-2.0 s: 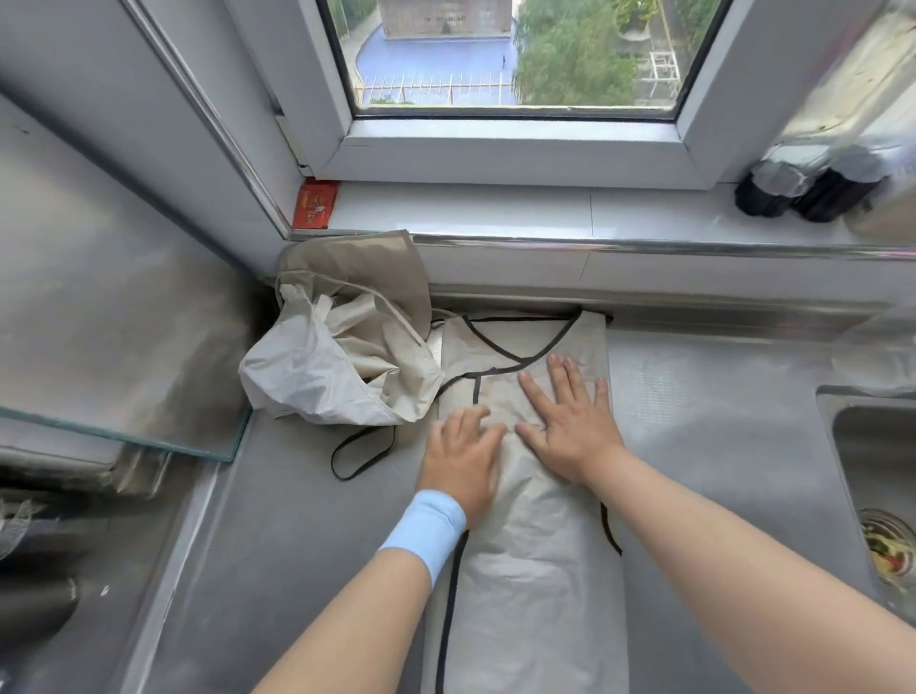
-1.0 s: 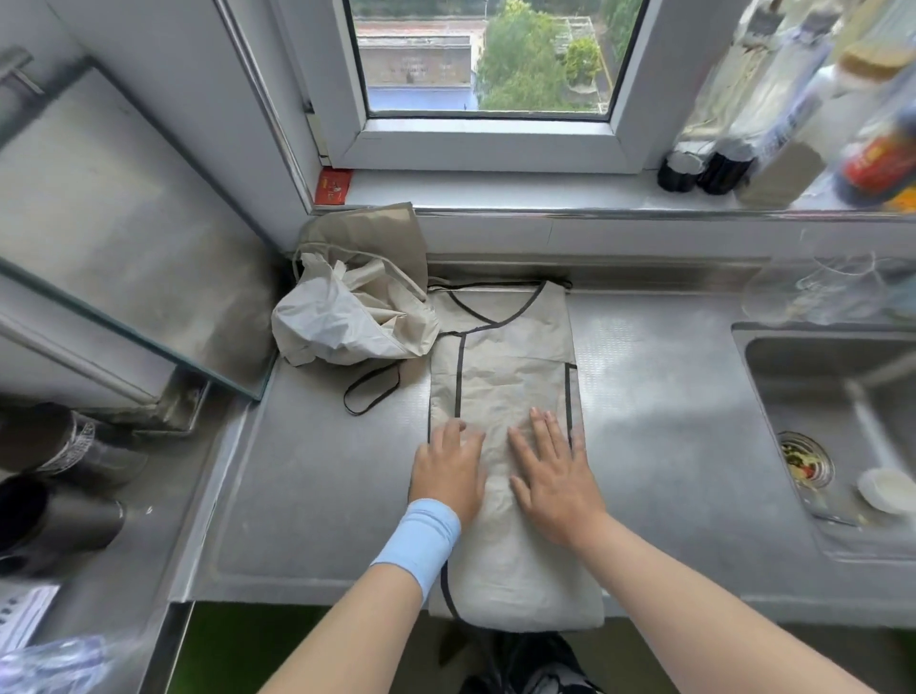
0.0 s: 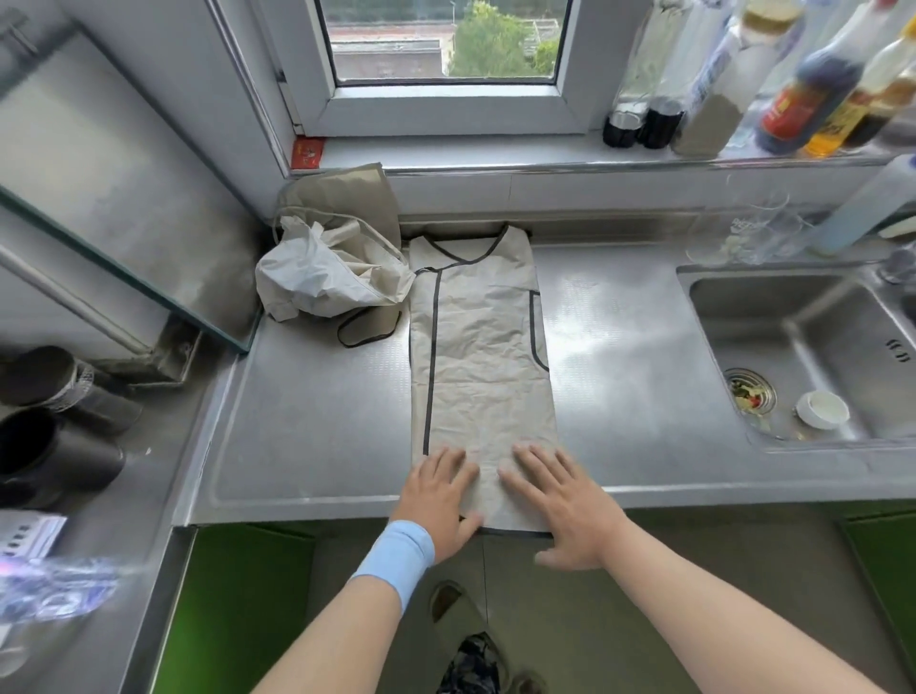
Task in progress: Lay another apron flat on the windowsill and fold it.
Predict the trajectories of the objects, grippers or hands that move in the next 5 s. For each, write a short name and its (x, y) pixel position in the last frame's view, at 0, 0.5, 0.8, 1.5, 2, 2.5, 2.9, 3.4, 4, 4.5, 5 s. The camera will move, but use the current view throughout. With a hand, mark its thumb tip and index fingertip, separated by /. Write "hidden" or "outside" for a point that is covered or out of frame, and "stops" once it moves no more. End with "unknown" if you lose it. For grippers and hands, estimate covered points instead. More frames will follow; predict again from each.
beige apron with black trim and straps: (481, 369) (488, 382) (504, 426) (497, 378) (497, 376) (495, 380) (488, 380) (489, 374) (489, 405) (487, 390) (479, 383)
left hand: (481, 514)/(475, 468) (454, 515)/(471, 476) (452, 461)/(453, 468) (486, 407)/(484, 368) (489, 384)/(473, 364) (458, 389)/(444, 359) (471, 433)/(458, 397) (483, 473)/(474, 413) (465, 434)/(461, 451) (441, 369)/(430, 380) (436, 354)/(427, 358)
right hand: (535, 548)/(505, 465) (540, 478)/(540, 490) (578, 440)/(590, 452) (521, 385)/(509, 348) (504, 374)/(501, 329) (505, 372)/(513, 339) (515, 439)/(514, 387) (540, 462)/(496, 404) (564, 446)/(565, 443) (531, 355)/(536, 352) (517, 349)/(518, 308)

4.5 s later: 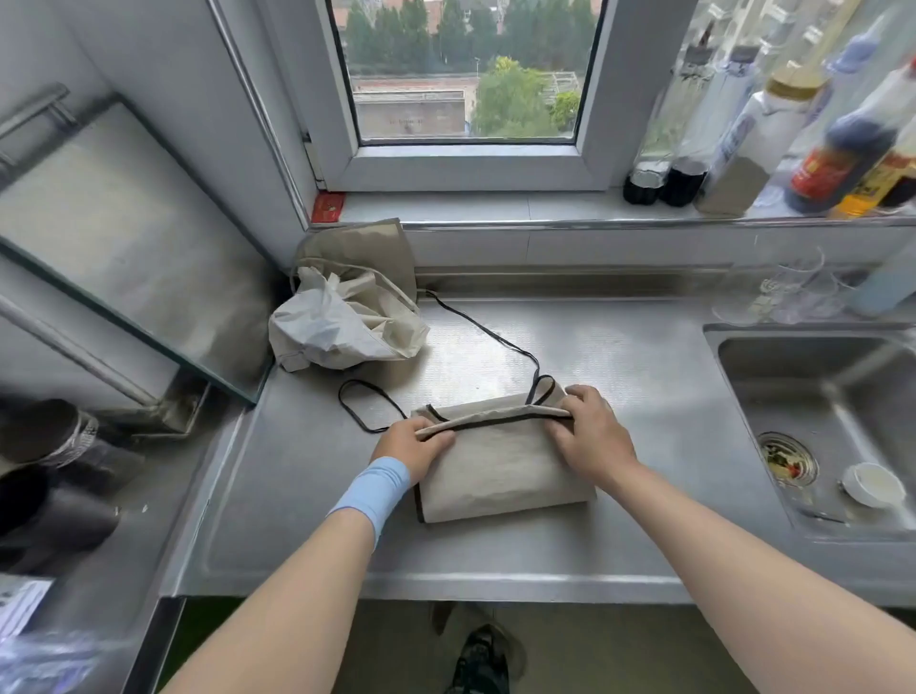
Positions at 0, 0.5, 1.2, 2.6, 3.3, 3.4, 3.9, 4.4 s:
beige apron with black trim and straps: (501, 458) (492, 447) (498, 447) (484, 449) (485, 442) (485, 441) (485, 441) (481, 431)
left hand: (452, 434)/(440, 445) (448, 415)/(438, 418) (495, 442)/(489, 429) (437, 493)/(456, 488) (435, 472)/(427, 473) (434, 470)/(429, 460) (449, 498)/(442, 480) (441, 446)/(432, 438)
right hand: (549, 422)/(554, 418) (534, 411)/(535, 368) (529, 399)/(517, 378) (510, 478)/(499, 472) (521, 457)/(534, 461) (520, 456)/(530, 454) (519, 486)/(522, 473) (511, 440)/(516, 436)

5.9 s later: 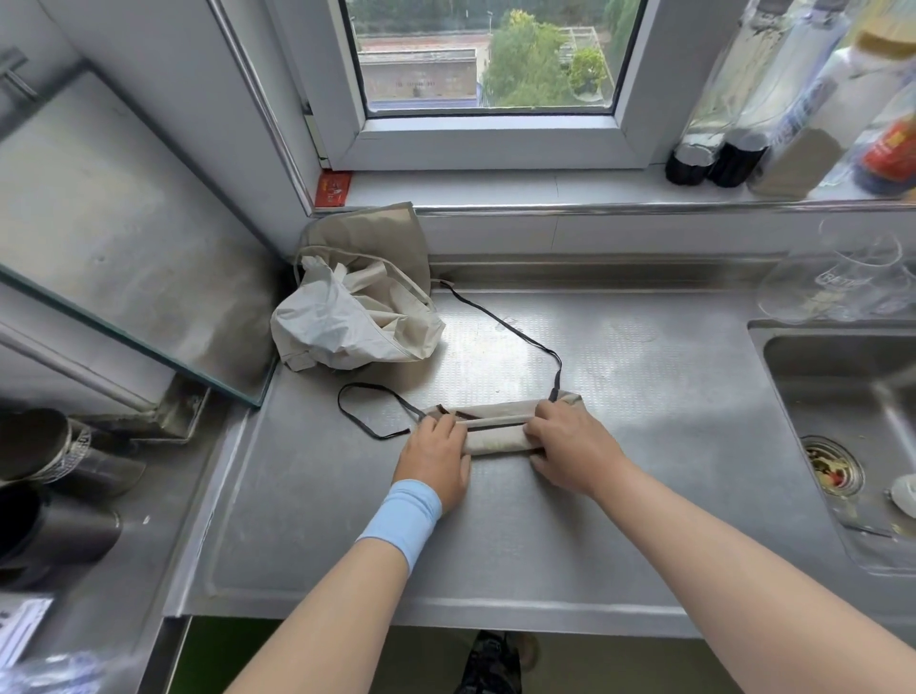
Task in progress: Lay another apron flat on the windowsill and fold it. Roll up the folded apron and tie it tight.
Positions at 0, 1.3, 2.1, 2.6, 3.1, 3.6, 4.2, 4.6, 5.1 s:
beige apron with black trim and straps: (498, 429) (502, 405) (461, 385) (453, 461) (367, 383) (311, 318) (358, 238) (364, 201) (342, 198)
left hand: (463, 457)/(461, 442) (487, 420)/(477, 408) (457, 412)/(462, 410) (470, 494)/(480, 452) (373, 371)/(372, 346) (317, 351)/(341, 279) (380, 223)/(382, 222) (404, 252)/(398, 256) (363, 249)/(361, 224)
right hand: (538, 454)/(541, 447) (527, 411)/(521, 402) (508, 350)/(482, 331) (497, 408)/(461, 384) (378, 350)/(372, 353) (326, 299)/(319, 298) (369, 211)/(346, 216) (332, 153)/(362, 184) (305, 147)/(327, 161)

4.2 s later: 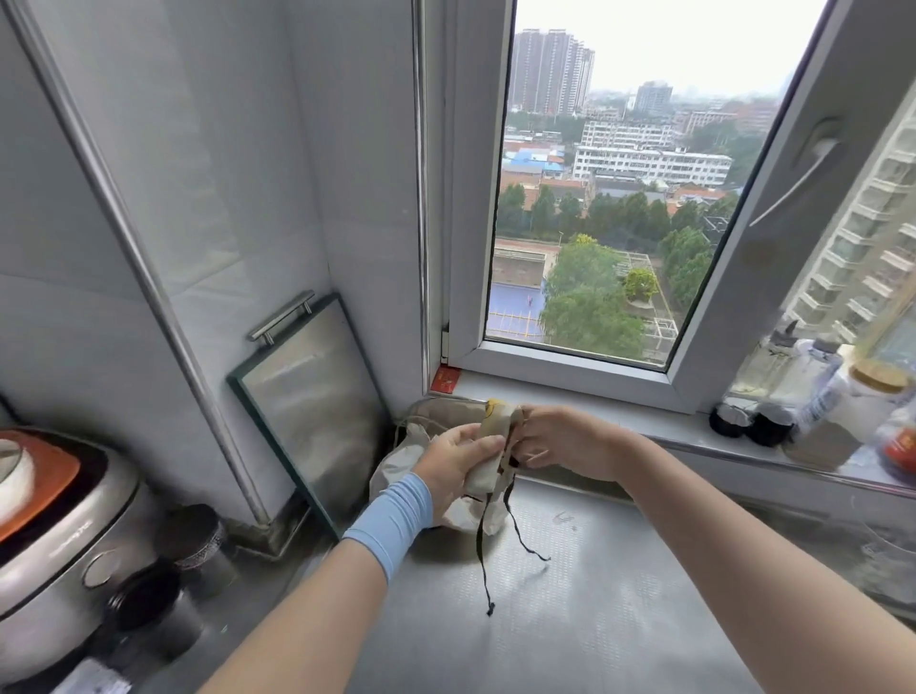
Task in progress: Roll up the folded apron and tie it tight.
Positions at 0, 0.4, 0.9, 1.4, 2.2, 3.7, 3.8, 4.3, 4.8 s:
beige apron with black trim and straps: (494, 449) (502, 427) (488, 421) (466, 423) (492, 469) (466, 536) (471, 520) (523, 559) (531, 645)
left hand: (512, 445)/(505, 436) (523, 466)/(515, 465) (494, 456)/(492, 436) (455, 459)/(459, 417) (491, 447)/(497, 472) (457, 531)/(457, 534) (461, 502)/(467, 527) (508, 554)/(519, 528) (520, 624)/(531, 608)
right hand: (508, 437)/(492, 437) (490, 397)/(501, 414) (478, 392)/(483, 398) (488, 441)/(491, 464) (517, 407)/(521, 386) (493, 526)/(484, 530) (487, 531)/(481, 539) (532, 563)/(514, 562) (525, 624)/(524, 605)

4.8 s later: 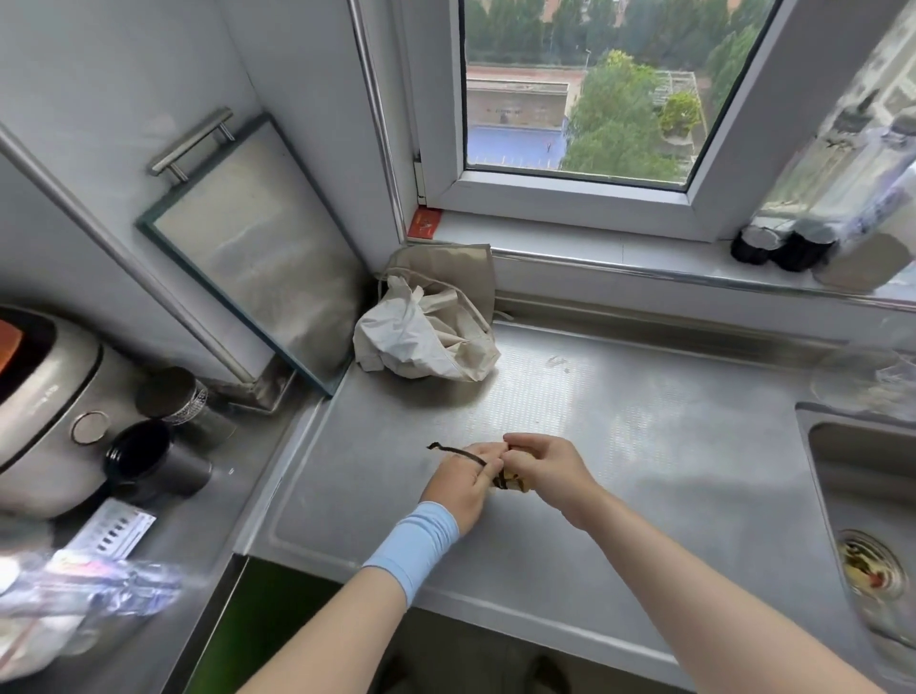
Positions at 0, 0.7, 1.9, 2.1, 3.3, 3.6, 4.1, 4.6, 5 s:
beige apron with black trim and straps: (508, 475) (547, 519) (539, 526) (543, 532) (528, 515) (529, 515) (536, 515) (547, 497) (538, 501)
left hand: (497, 458)/(510, 444) (522, 477)/(536, 498) (527, 495)/(534, 474) (523, 496)/(533, 504) (502, 508)/(509, 528) (516, 527)/(505, 544) (534, 532)/(525, 542) (552, 531)/(546, 527) (515, 494)/(527, 459)
right hand: (502, 458)/(503, 442) (545, 486)/(555, 481) (540, 499)/(543, 506) (542, 503)/(569, 513) (542, 491)/(541, 502) (540, 492)/(537, 497) (548, 479)/(546, 468) (546, 512)/(560, 528) (560, 502)/(567, 514)

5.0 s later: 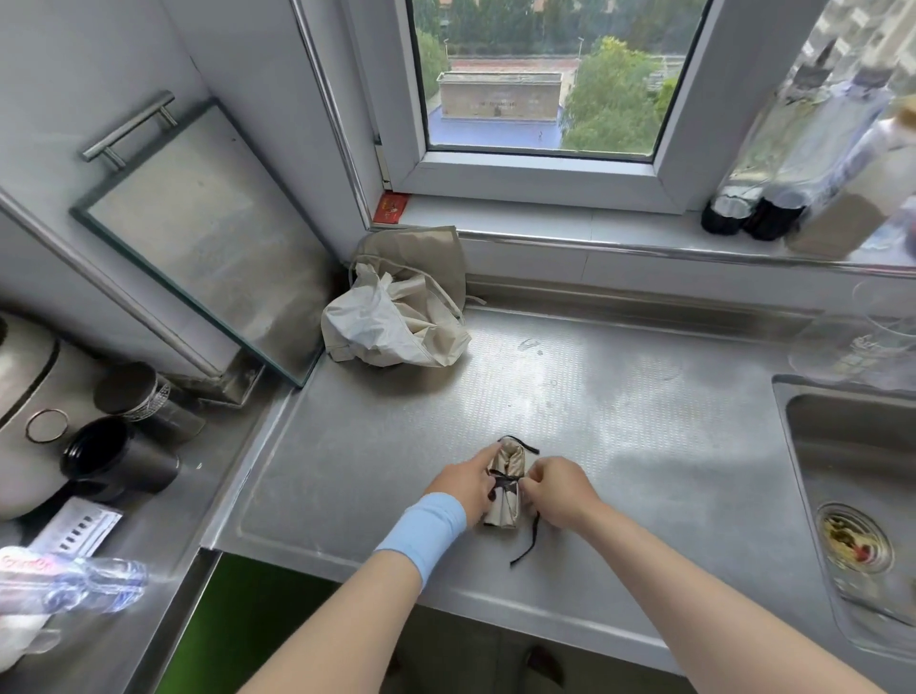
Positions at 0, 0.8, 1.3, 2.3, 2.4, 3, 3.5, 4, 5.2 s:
left hand: (481, 478)/(495, 442) (478, 461)/(480, 475) (470, 465)/(461, 481) (521, 442)/(523, 454) (520, 444)/(520, 454) (528, 460)/(531, 478) (523, 464)/(522, 476) (542, 467)/(533, 479) (509, 477)/(509, 489)
right hand: (528, 484)/(533, 496) (521, 473)/(531, 483) (525, 471)/(527, 464) (518, 456)/(522, 458) (518, 453)/(524, 467) (520, 455)/(518, 458) (538, 476)/(531, 482) (559, 452)/(549, 470) (514, 483)/(511, 473)

